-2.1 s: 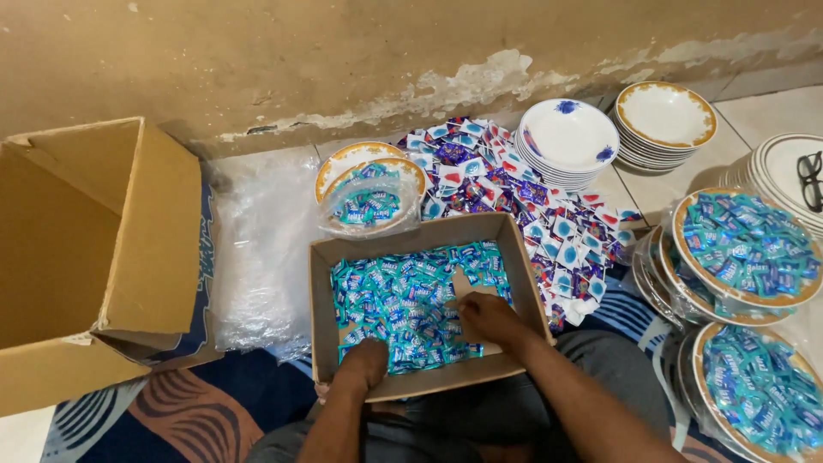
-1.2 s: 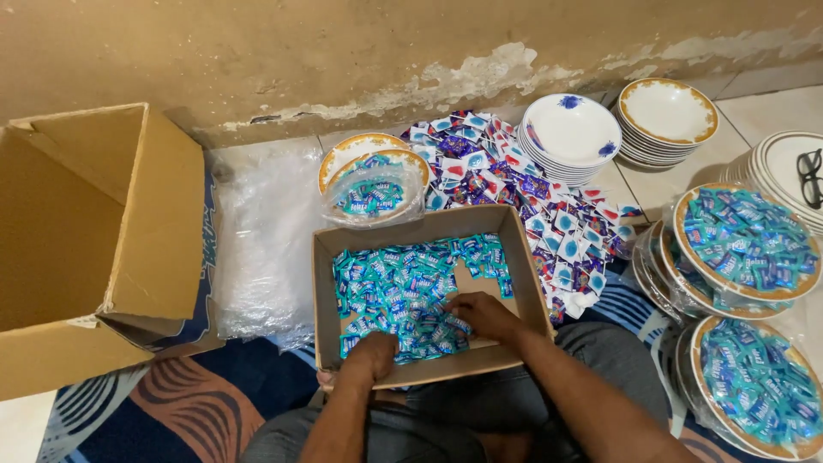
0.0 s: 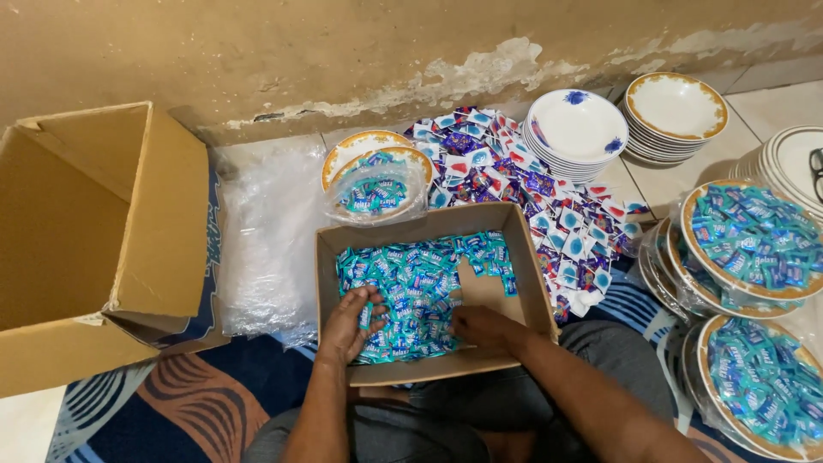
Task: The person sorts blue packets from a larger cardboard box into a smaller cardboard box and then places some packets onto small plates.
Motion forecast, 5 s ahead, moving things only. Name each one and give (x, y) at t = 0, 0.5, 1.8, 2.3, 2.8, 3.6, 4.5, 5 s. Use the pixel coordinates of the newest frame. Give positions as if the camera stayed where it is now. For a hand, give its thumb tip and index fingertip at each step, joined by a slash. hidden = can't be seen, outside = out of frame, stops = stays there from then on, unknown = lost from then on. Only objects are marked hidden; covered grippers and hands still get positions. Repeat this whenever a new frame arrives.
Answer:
handful of blue candy packets: (365, 315) (382, 342) (367, 311) (370, 303) (376, 322) (371, 310) hidden hidden
handful of blue candy packets: (455, 328) (456, 322) (460, 336) (473, 294) (479, 302) hidden hidden hidden
left hand: (362, 293)/(372, 289) (389, 355)/(396, 357) (351, 288)/(370, 285) (350, 290)/(363, 276) (381, 311)/(383, 306) (360, 288)/(369, 293) (359, 213)/(380, 212) (408, 340)/(404, 347)
right hand: (456, 325)/(458, 329) (461, 329)/(455, 323) (458, 341)/(461, 345) (500, 255)/(459, 278) (469, 292)/(464, 298) (422, 160)/(400, 187) (462, 301)/(461, 297) (461, 340)/(459, 334)

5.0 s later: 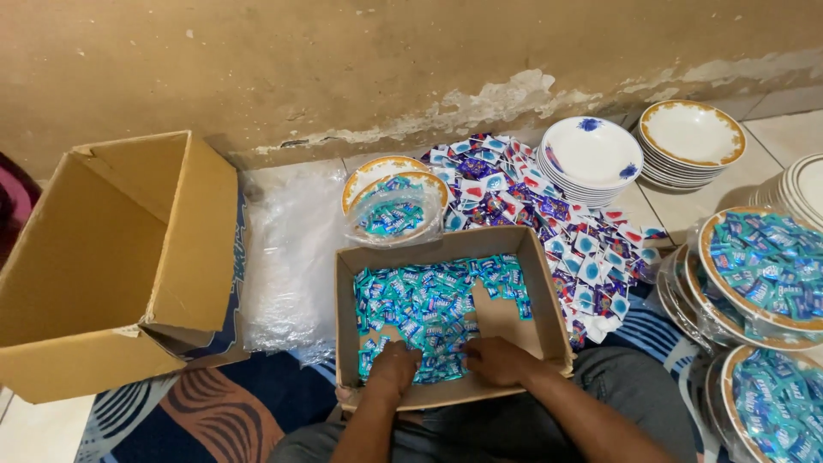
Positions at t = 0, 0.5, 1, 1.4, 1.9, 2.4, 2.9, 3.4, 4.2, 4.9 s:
handful of blue candy packets: hidden (402, 344) (366, 332) (394, 364) (393, 365) (399, 354) (391, 340) (387, 340) (385, 356) (374, 335)
handful of blue candy packets: hidden hidden hidden hidden hidden hidden hidden hidden (469, 331) (467, 354)
left hand: (416, 362)/(412, 369) (396, 343)/(406, 335) (364, 319)/(370, 327) (391, 380)/(397, 375) (387, 387)/(388, 385) (403, 365)/(402, 352) (395, 347)/(397, 333) (392, 343)/(395, 344) (385, 381)/(391, 372) (355, 308)/(372, 314)
right hand: (469, 363)/(467, 357) (465, 368)/(459, 354) (471, 375)/(469, 375) (464, 365)/(460, 365) (460, 355)/(459, 365) (455, 359)/(464, 361) (472, 376)/(469, 368) (468, 366)/(459, 366) (459, 335)/(464, 339) (468, 361)/(469, 365)

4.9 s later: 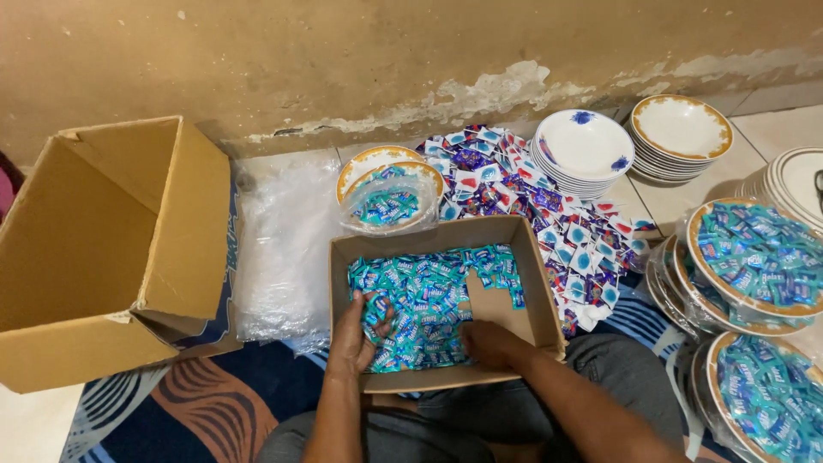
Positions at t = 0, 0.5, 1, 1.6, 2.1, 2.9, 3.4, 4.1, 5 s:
handful of blue candy packets: (374, 316) (374, 312) (371, 321) (357, 268) hidden hidden hidden hidden hidden
handful of blue candy packets: (464, 337) (474, 284) (448, 325) hidden hidden hidden hidden hidden hidden
handful of blue candy packets: hidden hidden hidden hidden hidden hidden (384, 313) (406, 345) (391, 327)
left hand: (355, 289)/(372, 295) (340, 285)/(371, 285) (364, 296)/(369, 298) (329, 251)/(344, 243) (349, 189)/(362, 177) (402, 351)/(395, 336) (381, 308)/(383, 300) (406, 360)/(414, 351) (398, 330)/(399, 331)
right hand: (465, 344)/(467, 347) (514, 248)/(460, 260) (447, 315)/(442, 314) (429, 190)/(405, 204) (482, 291)/(465, 299) (457, 326)/(456, 325) (446, 333)/(433, 322) (462, 317)/(458, 309) (468, 295)/(461, 274)

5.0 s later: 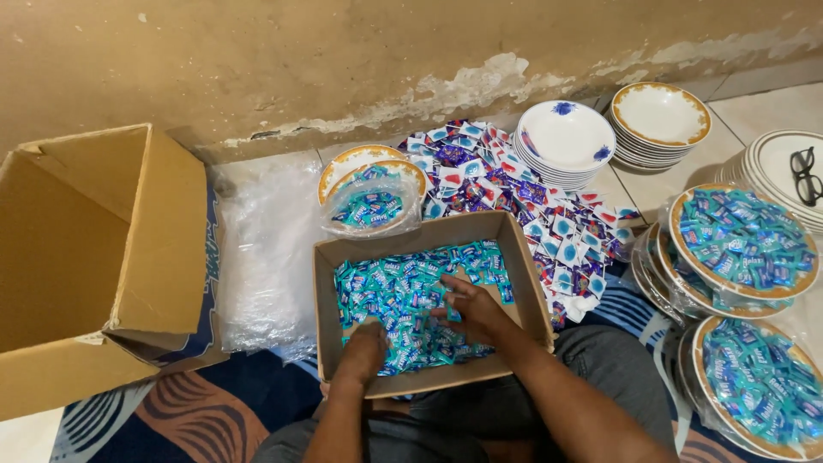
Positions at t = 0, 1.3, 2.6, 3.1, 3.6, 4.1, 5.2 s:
handful of blue candy packets: (377, 334) (360, 313) (352, 317) (335, 278) hidden hidden hidden
handful of blue candy packets: (451, 310) (454, 305) (434, 311) hidden hidden hidden hidden
left hand: (384, 337)/(385, 338) (332, 296)/(359, 284) (332, 290)/(349, 299) (301, 254)/(317, 265) (329, 172)/(333, 180) (363, 361)/(368, 346) (354, 320)/(362, 306)
right hand: (451, 299)/(444, 277) (461, 279)/(455, 297) (434, 320)/(428, 316) (391, 193)/(389, 203) (466, 296)/(466, 294) (465, 279)/(470, 252) (489, 283)/(478, 274)

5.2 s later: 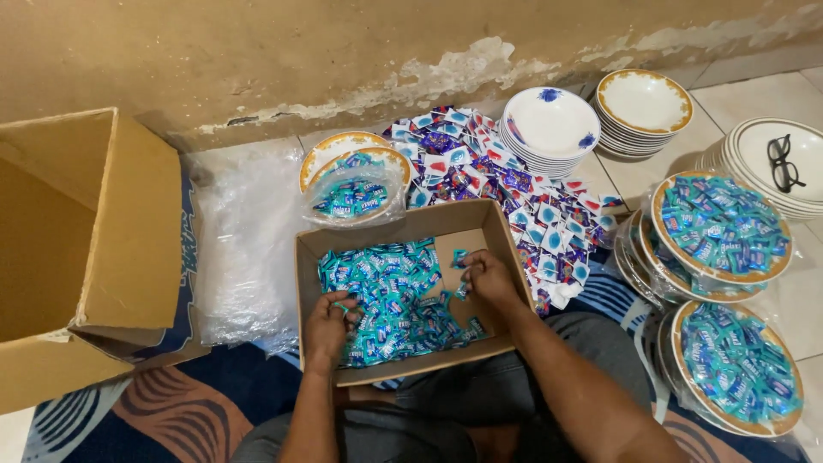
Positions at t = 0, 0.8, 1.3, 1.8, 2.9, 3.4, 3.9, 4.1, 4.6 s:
handful of blue candy packets: (346, 313) (354, 316) (362, 319) (339, 301) (346, 310) (348, 306) (347, 309) (349, 310) (338, 310)
handful of blue candy packets: (463, 268) (448, 289) (444, 300) (431, 306) (434, 310) (453, 286) (438, 306) (433, 313) (423, 315)
left hand: (338, 309)/(346, 295) (362, 339)/(366, 321) (369, 319)/(359, 329) (320, 289)/(333, 290) (344, 306)/(336, 296) (327, 295)/(340, 285) (327, 292)/(342, 287) (330, 290)/(344, 286) (325, 297)/(332, 290)
right hand: (475, 270)/(463, 261) (452, 291)/(443, 283) (445, 304)/(432, 280) (423, 313)/(430, 310) (436, 321)/(434, 321) (460, 258)/(438, 266) (436, 328)/(431, 317) (436, 336)/(429, 325) (420, 304)/(417, 309)

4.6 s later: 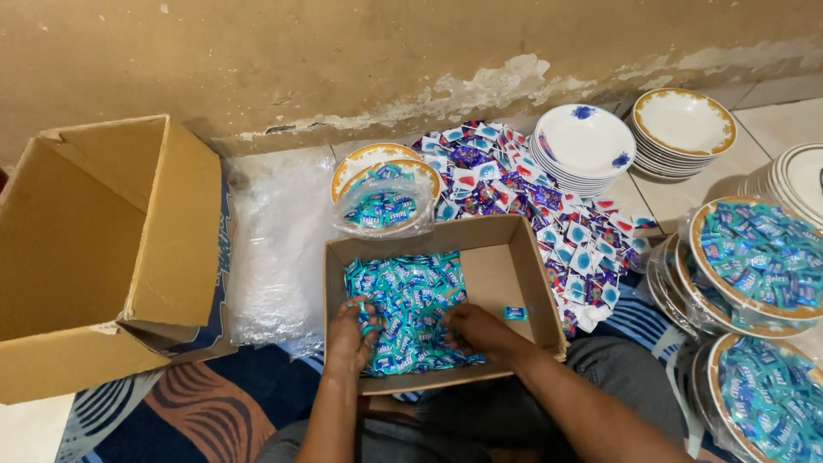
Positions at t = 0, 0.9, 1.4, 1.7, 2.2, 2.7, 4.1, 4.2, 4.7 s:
handful of blue candy packets: (366, 318) (390, 293) hidden hidden hidden hidden hidden hidden hidden
handful of blue candy packets: hidden hidden (395, 333) (380, 311) stops
left hand: (354, 305)/(361, 298) (397, 282)/(402, 289) (398, 343)/(401, 333) (376, 308)/(375, 301) (369, 300)/(375, 303) (362, 300)/(374, 298) (364, 304)/(375, 300) (363, 305)/(375, 300) (366, 310)/(371, 292)
right hand: (448, 318)/(444, 323) (468, 242)/(449, 247) (486, 309)/(492, 304) (505, 307)/(504, 310) (495, 318)/(493, 315) (489, 351)/(485, 340) (502, 272)/(481, 285) (488, 285)/(483, 299) (493, 340)/(491, 337)

